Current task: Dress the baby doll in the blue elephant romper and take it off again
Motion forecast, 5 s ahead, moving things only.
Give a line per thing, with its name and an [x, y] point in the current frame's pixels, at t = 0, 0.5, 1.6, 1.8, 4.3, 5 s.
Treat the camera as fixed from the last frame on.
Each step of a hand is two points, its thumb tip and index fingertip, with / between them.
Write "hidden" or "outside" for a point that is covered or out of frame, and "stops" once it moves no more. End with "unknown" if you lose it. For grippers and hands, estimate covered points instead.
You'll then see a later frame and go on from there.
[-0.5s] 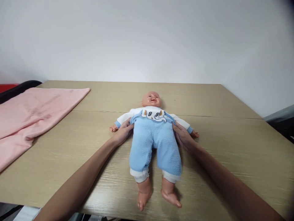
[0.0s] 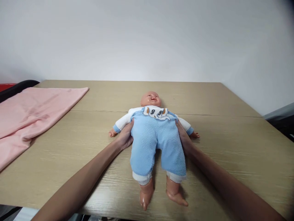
blue elephant romper: [157, 136] [157, 142] [155, 142] [154, 141] [157, 142] [158, 142]
left hand: [137, 119]/[140, 122] [133, 120]/[137, 122] [133, 122]/[133, 120] [134, 124]/[134, 122] [138, 103]/[138, 103] [136, 118]/[135, 113]
right hand: [173, 120]/[168, 118] [178, 121]/[174, 123] unknown

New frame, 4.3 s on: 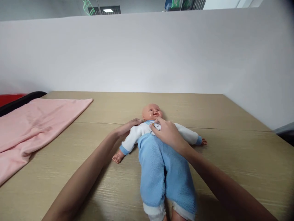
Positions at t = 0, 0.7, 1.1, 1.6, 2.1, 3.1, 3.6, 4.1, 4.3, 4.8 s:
baby doll in white top: [157, 141] [159, 143] [158, 144] [160, 144] [160, 145] [160, 144] [160, 143] [160, 143] [160, 144] [163, 144]
blue elephant romper: [163, 161] [163, 159] [163, 163] [164, 163] [164, 164] [165, 162] [165, 163] [165, 163] [166, 164] [168, 163]
left hand: [142, 117]/[141, 117] [140, 132]/[139, 126] [178, 137]/[176, 130] [184, 137]/[185, 136] [183, 129]/[178, 128] [172, 123]/[173, 123] [169, 123]/[170, 121] [167, 125]/[171, 122] [168, 126]/[171, 124] [163, 130]/[163, 126]
right hand: [151, 125]/[153, 125] [181, 135]/[181, 134] [200, 147]/[198, 137] [190, 131]/[196, 125] [183, 142]/[182, 139] [177, 122]/[174, 127] unknown

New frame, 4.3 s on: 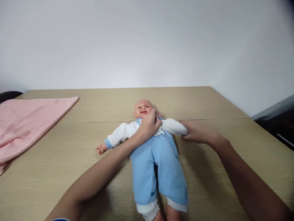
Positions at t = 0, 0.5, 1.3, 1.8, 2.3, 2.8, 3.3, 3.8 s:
baby doll in white top: [151, 138] [152, 139] [152, 139] [152, 139] [152, 139] [152, 139] [147, 136] [137, 132]
blue elephant romper: [155, 157] [157, 157] [156, 156] [155, 155] [156, 157] [156, 157] [151, 157] [141, 155]
left hand: [157, 120]/[160, 118] [151, 124]/[151, 121] [132, 140]/[131, 141] [146, 134]/[146, 132] [180, 131]/[179, 124] [181, 126]/[180, 122] [147, 107]/[153, 101] [121, 116]/[124, 107]
right hand: [185, 136]/[176, 130] [172, 134]/[170, 127] [169, 133]/[171, 132] [172, 142]/[171, 140] [174, 144]/[171, 141] [172, 147]/[169, 135] [169, 146]/[167, 144] [149, 123]/[149, 123]

